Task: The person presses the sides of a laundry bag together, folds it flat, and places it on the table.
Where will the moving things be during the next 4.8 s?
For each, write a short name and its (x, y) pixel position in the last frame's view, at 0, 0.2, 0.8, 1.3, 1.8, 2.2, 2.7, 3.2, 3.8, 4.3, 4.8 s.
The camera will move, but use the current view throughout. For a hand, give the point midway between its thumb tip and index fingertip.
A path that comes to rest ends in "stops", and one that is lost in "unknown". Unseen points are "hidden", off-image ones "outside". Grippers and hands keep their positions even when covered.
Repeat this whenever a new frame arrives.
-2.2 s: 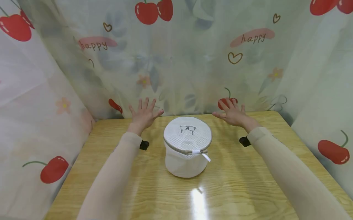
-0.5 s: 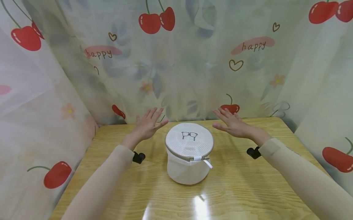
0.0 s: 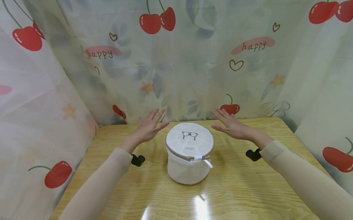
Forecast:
left hand: (167, 115) (167, 116) (168, 118) (168, 120) (169, 121) (168, 123) (169, 128) (172, 131) (176, 132) (179, 134) (180, 136)

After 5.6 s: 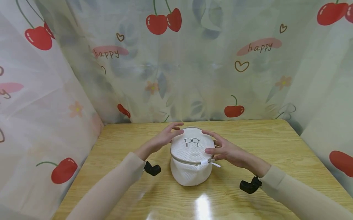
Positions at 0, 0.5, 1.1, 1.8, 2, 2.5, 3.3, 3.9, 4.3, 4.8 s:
white mesh laundry bag: (192, 156) (192, 157) (192, 156) (193, 157) (192, 157) (189, 160) (189, 161) (188, 164) stops
left hand: (184, 127) (191, 127) (192, 128) (194, 130) (193, 131) (189, 137) (190, 141) (188, 146) stops
right hand: (203, 139) (208, 143) (204, 150) (195, 153) (195, 154) (192, 158) (194, 159) stops

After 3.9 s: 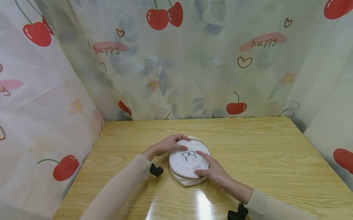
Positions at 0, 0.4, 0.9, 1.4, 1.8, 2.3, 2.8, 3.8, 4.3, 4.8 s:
left hand: (190, 143) (190, 143) (190, 145) (189, 144) (186, 144) (187, 150) unknown
right hand: (195, 159) (195, 159) (195, 159) (196, 157) (201, 149) (193, 151) (194, 156) (194, 158) (194, 156) (199, 136)

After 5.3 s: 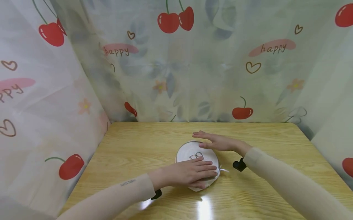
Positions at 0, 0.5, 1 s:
left hand: (210, 177) (209, 185) (208, 186)
right hand: (195, 139) (190, 147) (190, 151)

